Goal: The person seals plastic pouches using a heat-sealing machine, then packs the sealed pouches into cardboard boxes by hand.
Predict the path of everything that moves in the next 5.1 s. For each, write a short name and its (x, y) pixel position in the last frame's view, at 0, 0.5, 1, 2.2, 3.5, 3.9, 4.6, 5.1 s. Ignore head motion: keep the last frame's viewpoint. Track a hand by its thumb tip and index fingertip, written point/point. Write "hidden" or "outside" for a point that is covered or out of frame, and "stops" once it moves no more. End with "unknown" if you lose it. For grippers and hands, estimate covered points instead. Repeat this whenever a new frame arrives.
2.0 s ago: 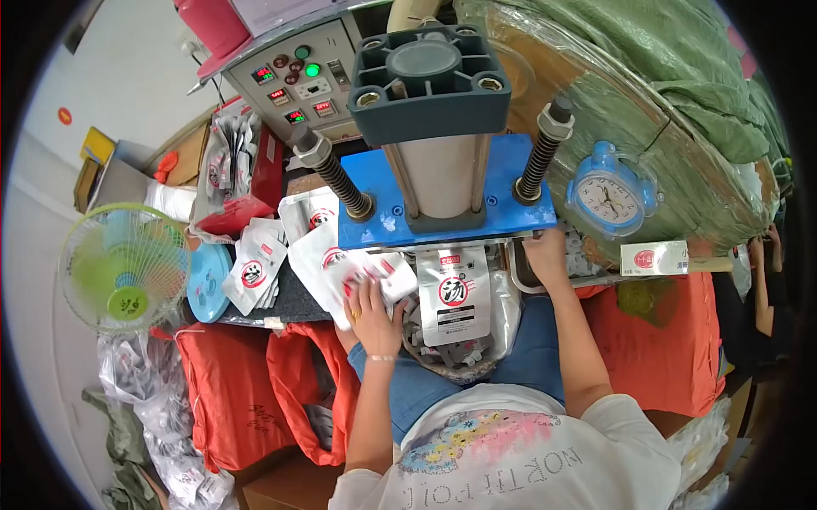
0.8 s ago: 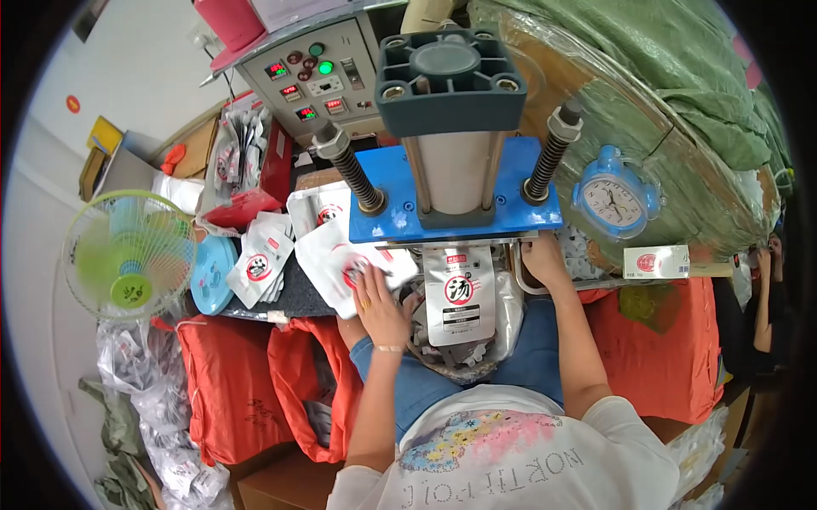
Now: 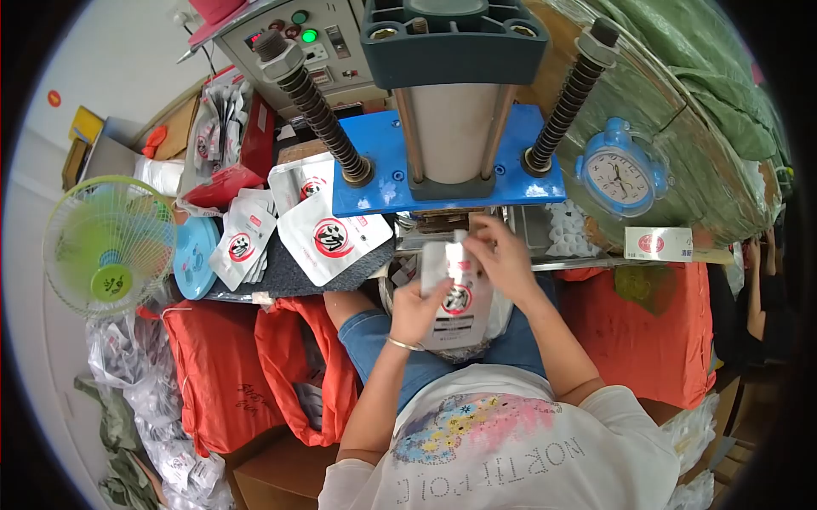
white printed pouch: (456, 296) (451, 271) (451, 271) hidden hidden hidden hidden hidden
white printed pouch: (332, 237) (331, 242) (449, 286) (449, 270) hidden hidden hidden hidden
white printed pouch: hidden hidden (333, 236) (357, 253) (448, 271) (449, 270) hidden hidden
white printed pouch: hidden hidden hidden (312, 233) (312, 233) (361, 272) (461, 285) (445, 270)
left hand: (449, 284)/(447, 286) (394, 259)/(356, 233) (436, 297)/(422, 297) (396, 274)/(363, 247) (424, 246)/(396, 243) (367, 281)/(363, 275) (449, 298)/(440, 299) (434, 252)/(432, 253)
right hand: (473, 236)/(478, 231) (531, 212)/(528, 196) (470, 248)/(462, 233) (531, 210)/(528, 191) (528, 221)/(523, 214) (526, 238)/(521, 223) (490, 248)/(480, 247) (525, 209)/(523, 198)

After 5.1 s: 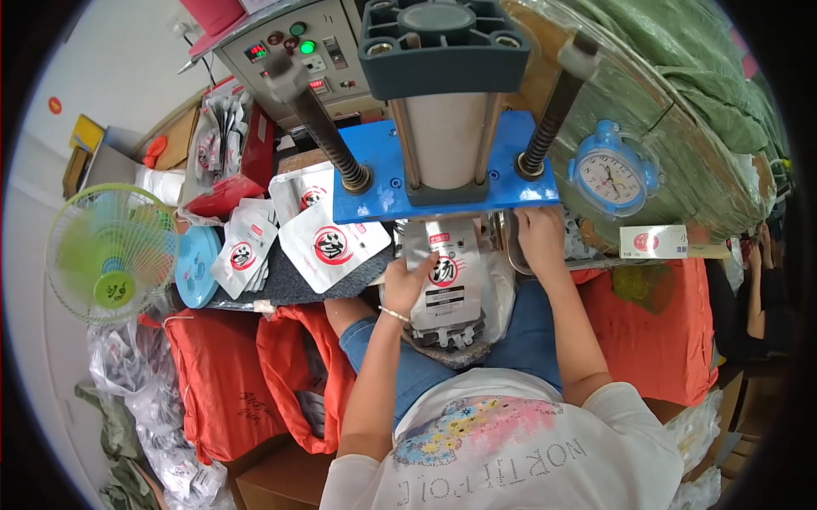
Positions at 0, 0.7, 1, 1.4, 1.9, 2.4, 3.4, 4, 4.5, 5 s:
white printed pouch: (332, 246) (414, 290) (447, 296) (448, 275) (448, 274) hidden hidden hidden hidden hidden
white printed pouch: hidden (332, 245) (332, 245) (332, 245) (389, 288) (453, 306) (441, 250) hidden hidden hidden
white printed pouch: hidden hidden hidden hidden (331, 245) (331, 245) (444, 287) (447, 273) (446, 274) hidden
white printed pouch: hidden hidden hidden hidden hidden hidden (331, 245) (331, 245) (403, 293) (443, 288)
white plastic spout: hidden (495, 248) (449, 256) hidden hidden hidden hidden hidden hidden hidden
white plastic spout: hidden hidden hidden hidden (520, 229) (457, 256) hidden hidden hidden hidden
white plastic spout: hidden hidden hidden hidden hidden hidden hidden hidden (490, 249) (441, 232)
left hand: (433, 258)/(431, 259) (401, 306)/(392, 308) (444, 298)/(439, 304) (434, 262)/(418, 267) (366, 300)/(360, 300) (452, 298)/(446, 305) (431, 306)/(420, 308) (431, 264)/(417, 266) (391, 302)/(385, 302) (434, 270)/(432, 273)
right hand: (521, 214)/(519, 202) (498, 251)/(498, 242) (450, 254)/(454, 249) (525, 218)/(525, 206) (522, 234)/(522, 226) (456, 249)/(455, 248) (481, 250)/(471, 227) (523, 209)/(523, 192) (498, 247)/(493, 238) (483, 230)/(486, 225)

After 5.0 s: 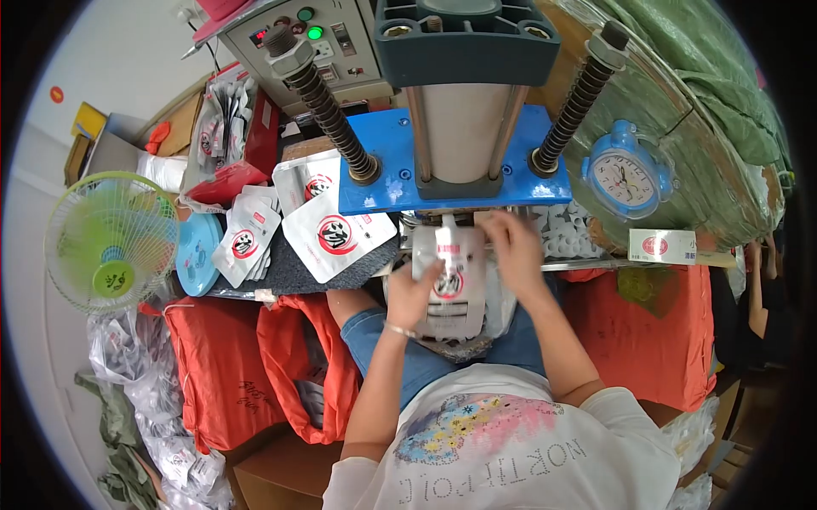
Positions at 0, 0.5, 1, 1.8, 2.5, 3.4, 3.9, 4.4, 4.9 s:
white printed pouch: (336, 235) (368, 260) (450, 284) (453, 269) hidden hidden hidden hidden hidden
white printed pouch: hidden (330, 232) (330, 232) (366, 257) (460, 289) (456, 284) (460, 259) (460, 259) hidden
white printed pouch: hidden hidden hidden (333, 233) (333, 233) (333, 233) (334, 237) (456, 279) (455, 267)
white plastic spout: hidden hidden hidden hidden (470, 254) (456, 228) hidden hidden hidden
left hand: (440, 264)/(438, 267) (395, 279)/(375, 259) (443, 291)/(432, 294) (399, 278)/(379, 256) (452, 297)/(445, 303) (442, 272)/(443, 274) (388, 237)/(351, 218) (435, 297)/(422, 298) (443, 251)/(440, 253)
right hand: (491, 225)/(495, 219) (535, 208)/(538, 194) (467, 244)/(456, 233) (535, 206)/(536, 187) (474, 254)/(460, 252) (482, 237)/(484, 223) (534, 216)/(530, 202) (501, 246)/(497, 232) (531, 219)/(533, 215)

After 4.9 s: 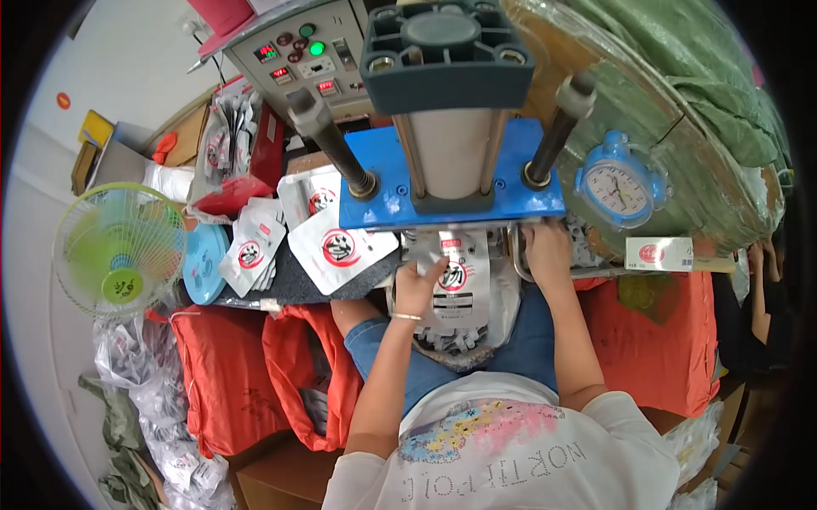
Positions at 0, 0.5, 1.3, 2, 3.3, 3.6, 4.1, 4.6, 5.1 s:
white printed pouch: (340, 247) (364, 286) (453, 279) (457, 262) hidden hidden hidden hidden hidden
white printed pouch: hidden (340, 248) (340, 248) (438, 291) (456, 273) (456, 273) hidden hidden hidden
white printed pouch: hidden hidden hidden (342, 246) (435, 291) (447, 303) (449, 268) (449, 268) hidden
white printed pouch: hidden hidden hidden hidden (341, 247) (341, 247) (334, 250) (449, 287) (453, 277)
white plastic spout: hidden hidden hidden hidden (487, 256) (454, 258) hidden hidden hidden
left hand: (443, 262)/(440, 264) (366, 302)/(365, 295) (447, 264)/(434, 265) (425, 307)/(414, 306) (415, 309)/(406, 306) (447, 305)/(439, 305) (392, 249)/(356, 237) (432, 304)/(422, 304) (446, 263)/(443, 269)
right hand: (529, 230)/(531, 226) (516, 242)/(523, 231) (534, 255)/(535, 253) (517, 244)/(524, 233) (495, 263)/(489, 254) (463, 262)/(456, 255) (531, 237)/(529, 227) (490, 255)/(479, 238) (532, 222)/(532, 215)

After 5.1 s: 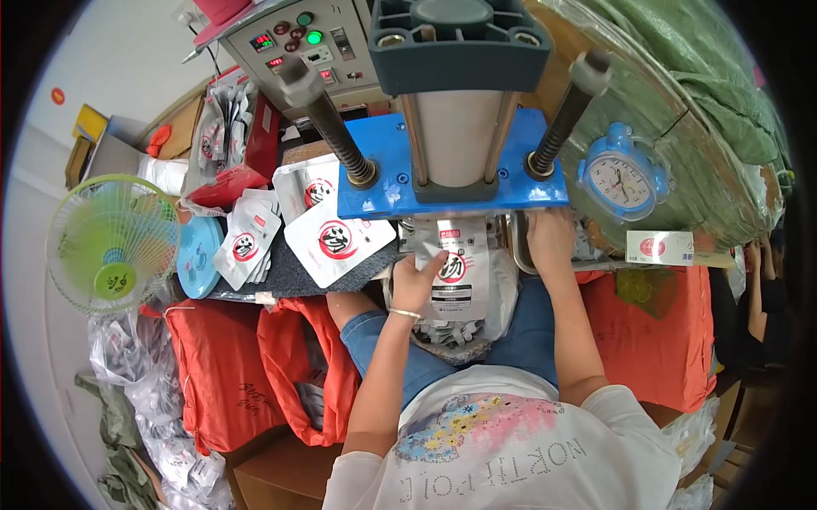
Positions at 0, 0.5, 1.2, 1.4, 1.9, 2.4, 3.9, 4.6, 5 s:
white printed pouch: (337, 238) (365, 274) (456, 295) (452, 271) (453, 271) (453, 271) hidden hidden hidden
white printed pouch: hidden (335, 238) (335, 238) (335, 238) (362, 281) (455, 302) hidden hidden hidden
white printed pouch: hidden hidden hidden hidden (338, 238) (338, 238) (459, 290) (451, 269) (454, 258)
white printed pouch: hidden hidden hidden hidden hidden hidden (337, 240) (337, 240) (368, 257)
white plastic spout: hidden hidden hidden hidden (515, 235) (461, 245) hidden hidden hidden
left hand: (444, 255)/(441, 260) (379, 288)/(369, 281) (446, 282)/(444, 285) (441, 252)/(439, 257) (368, 296)/(368, 291) (451, 298)/(444, 298) (464, 305)/(454, 302) (446, 247)/(442, 250) (396, 276)/(377, 253)
right hand: (531, 213)/(532, 206) (533, 226)/(533, 213) (482, 250)/(474, 229) (540, 223)/(541, 211) (519, 237)/(516, 229) (463, 253)/(455, 246) (497, 256)/(481, 245) (536, 234)/(539, 218) (530, 214)/(534, 211)

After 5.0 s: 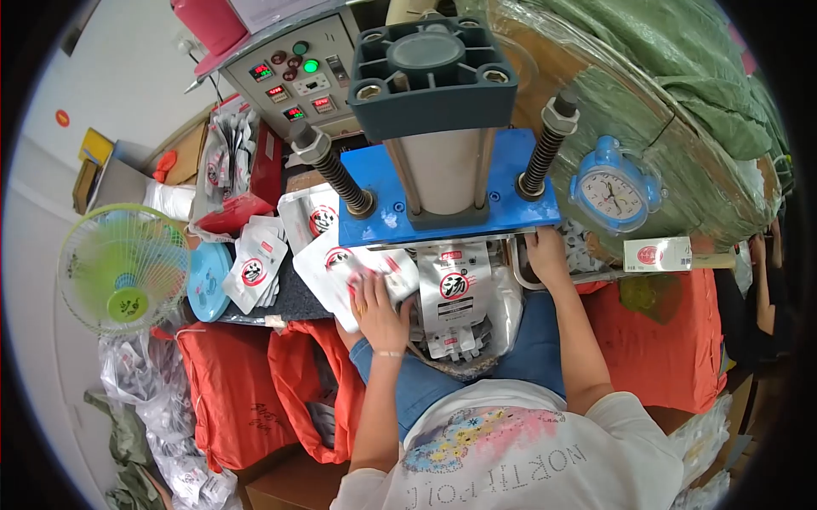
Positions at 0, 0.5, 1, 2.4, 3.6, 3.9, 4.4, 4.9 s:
white printed pouch: (371, 280) (457, 303) (459, 309) (448, 306) hidden hidden hidden hidden
white printed pouch: (324, 260) (324, 260) (324, 260) (394, 308) (455, 292) (455, 292) hidden hidden
white printed pouch: hidden hidden hidden (344, 265) (341, 267) (397, 303) (457, 312) (456, 292)
white plastic spout: hidden (526, 245) (462, 252) hidden hidden hidden hidden hidden
white plastic spout: hidden hidden hidden hidden hidden (501, 259) (461, 259) hidden
left hand: (400, 297)/(381, 275) (447, 316)/(436, 314) (451, 295)/(451, 297) (385, 315)/(378, 309) (395, 270)/(353, 253) (382, 318)/(379, 322) (446, 302)/(446, 302) (397, 283)/(362, 264)
right hand: (529, 231)/(532, 227) (522, 249)/(520, 243) (480, 257)/(481, 250) (524, 261)/(528, 243) (528, 239)/(529, 226) (510, 262)/(505, 249) (474, 262)/(472, 247) (532, 241)/(531, 230)

